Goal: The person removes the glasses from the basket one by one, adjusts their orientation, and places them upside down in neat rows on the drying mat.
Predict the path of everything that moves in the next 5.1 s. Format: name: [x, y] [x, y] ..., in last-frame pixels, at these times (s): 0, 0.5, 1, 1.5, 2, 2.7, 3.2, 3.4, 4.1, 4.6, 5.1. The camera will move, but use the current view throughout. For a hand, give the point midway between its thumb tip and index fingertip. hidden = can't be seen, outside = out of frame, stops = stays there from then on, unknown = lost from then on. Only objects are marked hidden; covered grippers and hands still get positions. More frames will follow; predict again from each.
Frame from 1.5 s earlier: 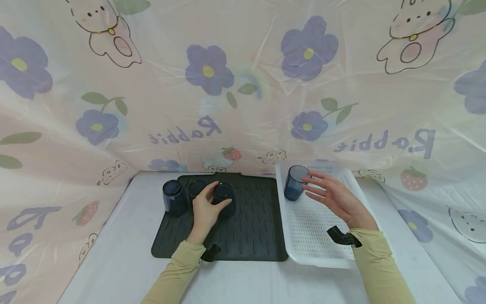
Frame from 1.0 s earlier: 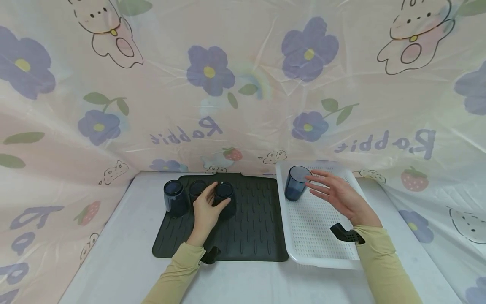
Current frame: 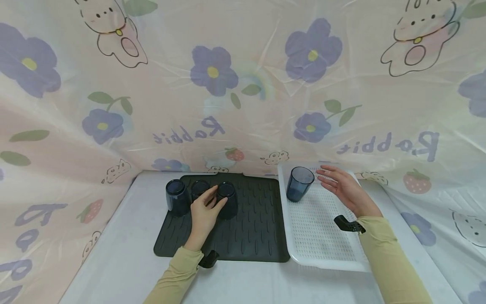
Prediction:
translucent blue glass: [299, 184] [299, 184] [299, 184] [299, 184] [299, 184] [299, 186] [300, 190] [301, 192] [304, 201] [309, 199] [309, 191]
right hand: [327, 168] [323, 169] [319, 168] [312, 171] [308, 175] [304, 179] [304, 182] [305, 184] [310, 194] [320, 190] [322, 184]

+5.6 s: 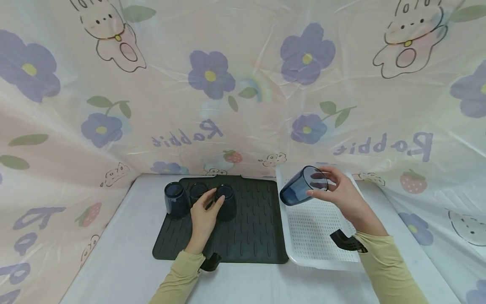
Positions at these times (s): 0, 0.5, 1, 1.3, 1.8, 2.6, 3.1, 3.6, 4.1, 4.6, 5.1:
translucent blue glass: [302, 186] [292, 184] [278, 184] [272, 184] [268, 185] [263, 187] [261, 190] [260, 191] [258, 192] [256, 192] [249, 193]
left hand: [221, 194] [220, 193] [218, 193] [218, 195] [221, 195] [234, 193] [240, 192] [246, 194] [246, 197] [243, 195] [233, 191]
right hand: [315, 180] [305, 179] [297, 178] [292, 179] [289, 178] [283, 181] [280, 183] [280, 185] [279, 186] [278, 188] [289, 185]

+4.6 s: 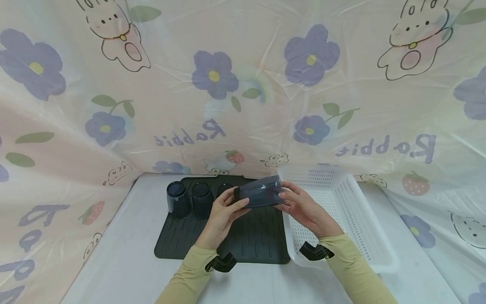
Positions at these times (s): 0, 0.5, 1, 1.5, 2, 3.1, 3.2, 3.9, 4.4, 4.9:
translucent blue glass: [258, 193] [251, 193] [250, 195] [249, 196] [250, 197] [254, 202] stops
left hand: [245, 195] [235, 191] [241, 191] [242, 191] [245, 194] [256, 196] stops
right hand: [280, 189] [291, 185] [307, 185] [310, 187] [312, 187] [311, 188] stops

